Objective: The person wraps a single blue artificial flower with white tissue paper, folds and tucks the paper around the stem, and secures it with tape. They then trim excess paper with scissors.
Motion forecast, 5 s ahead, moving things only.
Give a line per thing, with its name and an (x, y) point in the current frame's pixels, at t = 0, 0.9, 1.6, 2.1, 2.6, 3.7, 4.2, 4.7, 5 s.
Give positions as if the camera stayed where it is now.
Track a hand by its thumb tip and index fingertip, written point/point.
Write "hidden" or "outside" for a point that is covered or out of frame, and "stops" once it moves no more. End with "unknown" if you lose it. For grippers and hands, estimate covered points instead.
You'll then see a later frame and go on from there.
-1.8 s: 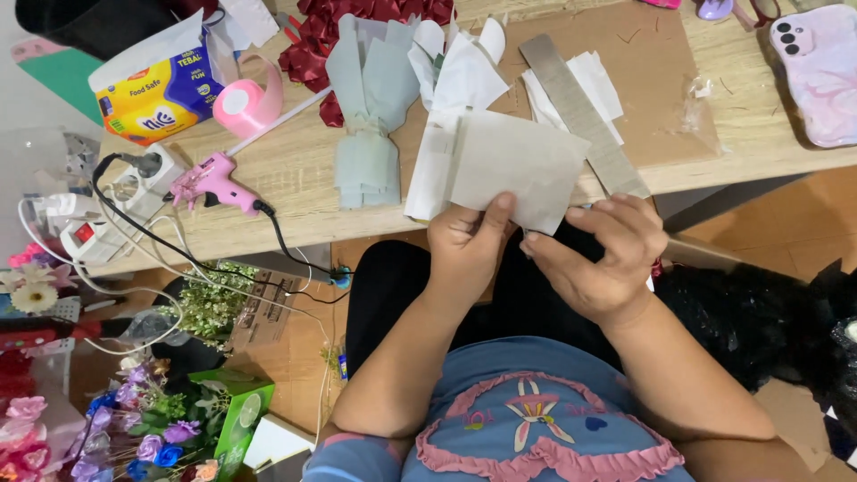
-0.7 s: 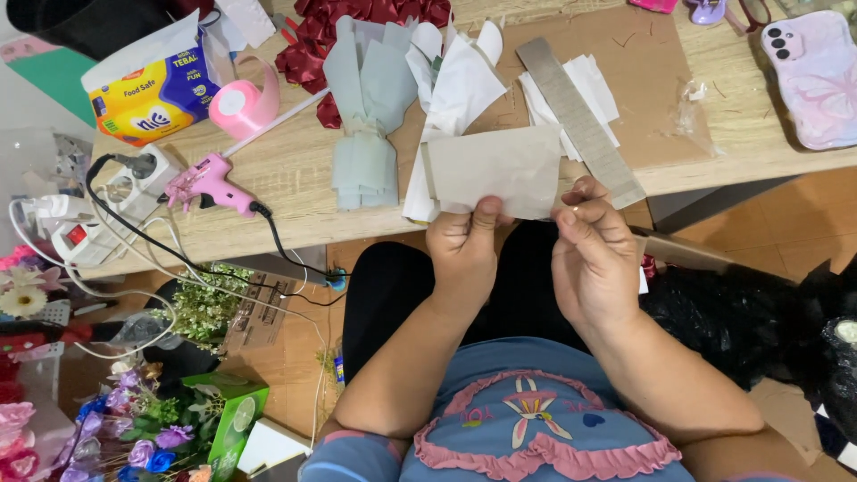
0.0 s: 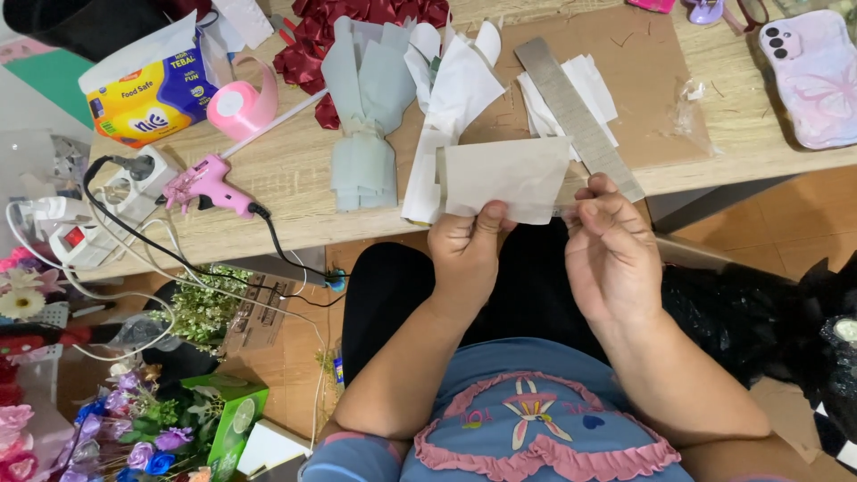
small white paper sheet: (506, 179) (377, 167) (469, 177) (485, 198) (548, 195) (541, 224) (551, 216) (532, 216) (548, 212)
left hand: (501, 202)/(515, 224) (378, 198)/(385, 195) (463, 211)/(473, 213) (477, 223)/(495, 234) (526, 250)/(526, 228) (495, 223)/(495, 233) (486, 213)/(496, 218) (468, 227)/(491, 220) (519, 234)/(515, 213)
right hand: (585, 206)/(586, 212) (680, 134)/(686, 139) (578, 263)/(605, 195) (544, 233)/(539, 238) (530, 237)/(527, 242) (701, 152)/(688, 140) (671, 187)/(632, 136) (586, 186)/(575, 191) (610, 178)/(594, 186)

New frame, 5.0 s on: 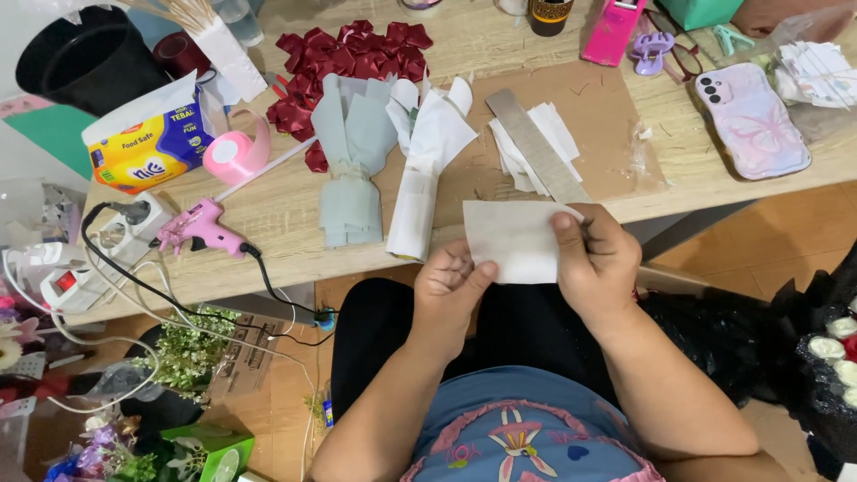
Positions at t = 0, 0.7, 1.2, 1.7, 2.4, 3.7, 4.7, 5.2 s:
small white paper sheet: (516, 241) (528, 219) (525, 293) (524, 276) (509, 234) (561, 133) (570, 158) (570, 158)
metal ruler: (544, 159) (544, 159) (544, 159) (544, 159) (544, 159) (633, 95) (545, 162) (545, 162)
blue rose wrapped in white paper: (422, 166) (422, 166) (422, 166) (422, 166) (422, 166) (422, 166) (447, 144) (493, 184)
left hand: (490, 262)/(486, 244) (464, 257)/(457, 260) (479, 281)/(468, 286) (463, 257)/(461, 265) (447, 240)/(445, 234) (522, 172)/(520, 144) (448, 208)/(414, 172) (495, 281)/(473, 229)
right hand: (568, 209)/(556, 217) (584, 210)/(570, 210) (538, 227)/(539, 219) (571, 220)/(579, 214) (533, 287)/(540, 298) (632, 172)/(660, 164) (485, 242)/(500, 202) (515, 250)/(527, 203)

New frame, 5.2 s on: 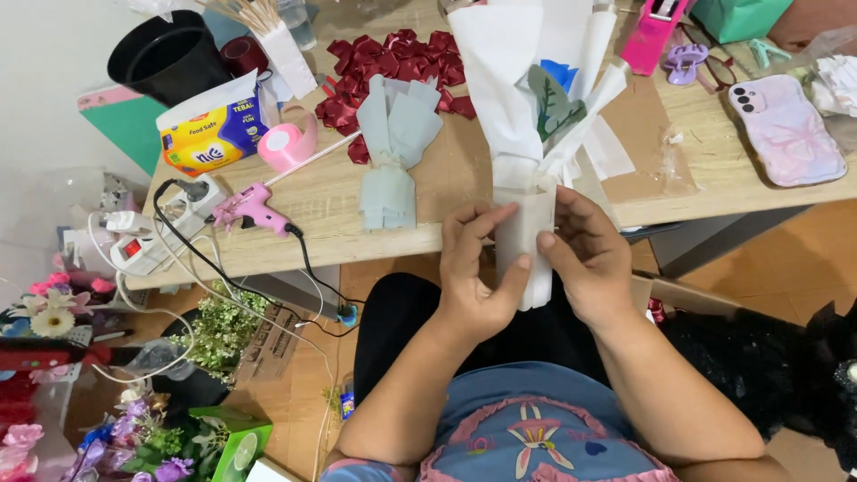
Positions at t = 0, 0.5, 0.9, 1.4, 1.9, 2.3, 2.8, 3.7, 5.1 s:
blue rose wrapped in white paper: (530, 163) (543, 160) (569, 157) (585, 173) (532, 167) (558, 174) (545, 169) (554, 167) (538, 191)
left hand: (526, 255)/(509, 204) (550, 267)/(484, 183) (560, 267)/(490, 195) (577, 295)/(548, 223) (544, 251)/(478, 187) (564, 295)/(500, 200) (546, 254)/(494, 186) (543, 252)/(497, 191) (515, 246)/(517, 199)
right hand: (544, 235)/(558, 192) (552, 247)/(570, 214) (566, 231)/(583, 216) (586, 236)/(587, 203) (558, 244)/(601, 192) (566, 226)/(576, 184) (547, 232)/(576, 223) (560, 217)/(566, 216) (546, 235)/(546, 222)

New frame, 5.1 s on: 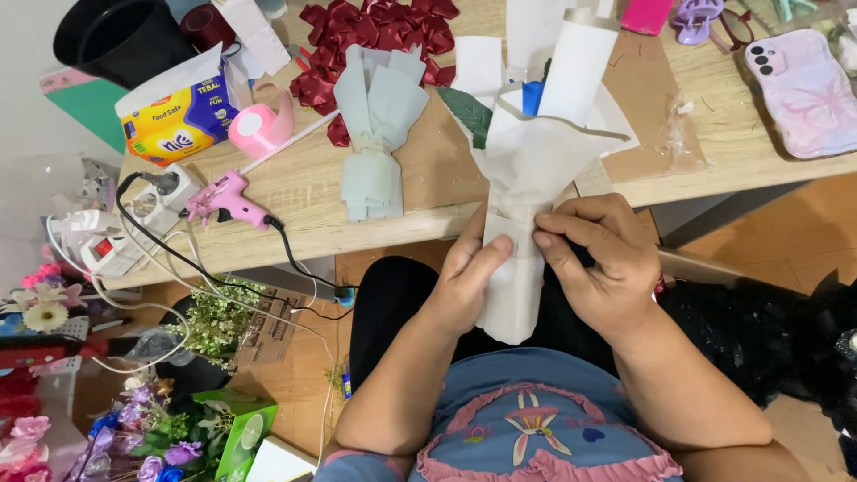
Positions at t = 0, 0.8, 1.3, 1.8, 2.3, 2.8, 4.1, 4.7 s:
blue rose wrapped in white paper: (529, 181) (533, 175) (528, 183) (529, 183) (528, 185) (538, 173) (550, 163) (551, 159)
left hand: (506, 241)/(507, 186) (523, 254)/(486, 186) (514, 243)/(502, 178) (518, 245)/(502, 179) (516, 249)/(502, 181) (526, 251)/(477, 184) (537, 240)/(492, 185) (537, 241)/(494, 187)
right hand: (539, 229)/(538, 216) (556, 224)/(557, 216) (534, 239)/(544, 221) (534, 241)/(542, 226) (534, 244)/(544, 227) (548, 227)/(557, 217) stops

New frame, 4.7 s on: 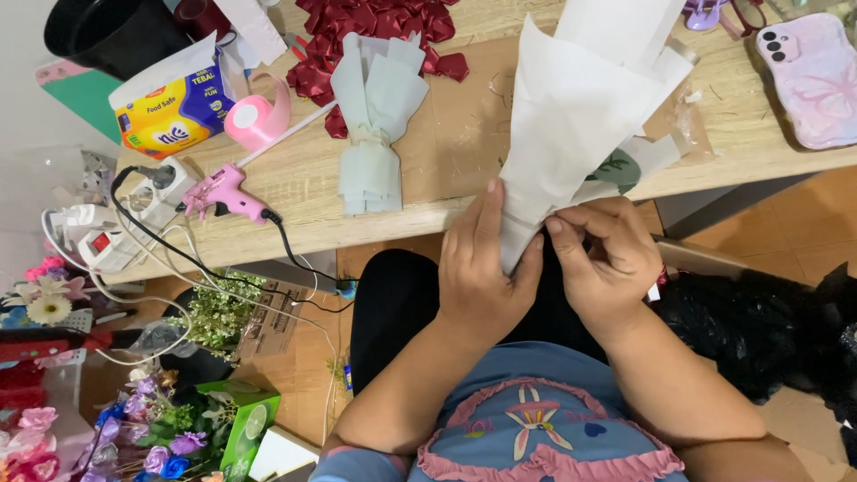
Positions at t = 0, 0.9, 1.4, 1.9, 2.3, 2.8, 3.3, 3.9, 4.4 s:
blue rose wrapped in white paper: (554, 150) (568, 150) (543, 171) (521, 171) (476, 191) (469, 205) (498, 173) (463, 196) (446, 196)
left hand: (540, 234)/(495, 179) (540, 234)/(502, 179) (523, 224)/(517, 182) (492, 219)/(519, 184) (522, 250)/(525, 202) (535, 237)/(538, 218) (487, 222)/(359, 196) (437, 209)/(431, 217) (415, 203)/(412, 208)
right hand: (552, 215)/(564, 208) (555, 231)/(553, 231) (560, 220)/(563, 202) (560, 233)/(578, 201) (523, 249)/(567, 201) (523, 247)/(545, 204) (547, 218)/(593, 171) (511, 246)/(535, 205) (502, 250)/(516, 214)

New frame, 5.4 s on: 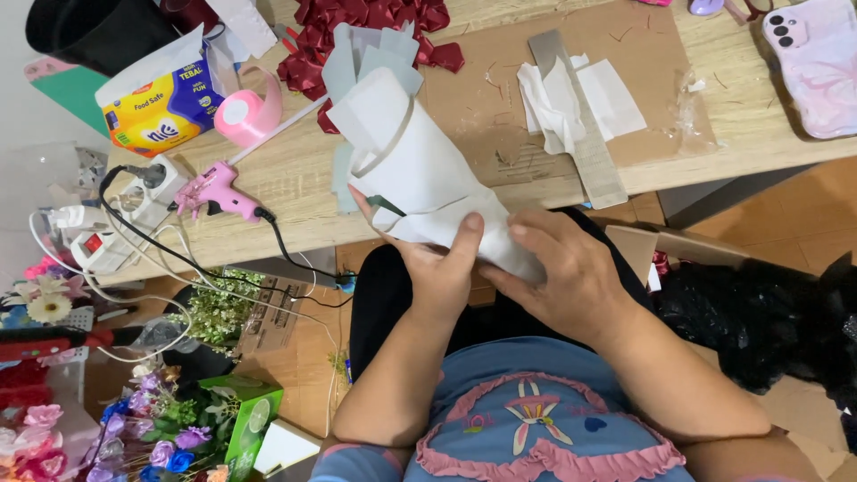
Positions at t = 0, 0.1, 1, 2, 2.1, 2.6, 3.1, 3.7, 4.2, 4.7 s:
blue rose wrapped in white paper: (435, 194) (432, 196) (431, 199) (431, 195) (433, 195) (453, 200) (472, 210) (470, 199) (472, 203) (513, 181)
left hand: (479, 222)/(380, 176) (475, 217)/(373, 175) (471, 226)/(346, 195) (468, 220)/(370, 175) (469, 220)/(375, 174) (481, 221)/(357, 179) (490, 229)/(380, 177) (489, 213)/(381, 169) (501, 220)/(380, 167) (505, 233)/(499, 195)
right hand: (489, 264)/(515, 228) (487, 267)/(497, 237) (487, 267)/(504, 241) (484, 258)/(503, 238) (486, 257)/(500, 238) (505, 240)/(498, 232) (500, 240)/(503, 244) (502, 240)/(505, 241) (493, 242)/(498, 239) (537, 210)/(534, 215)

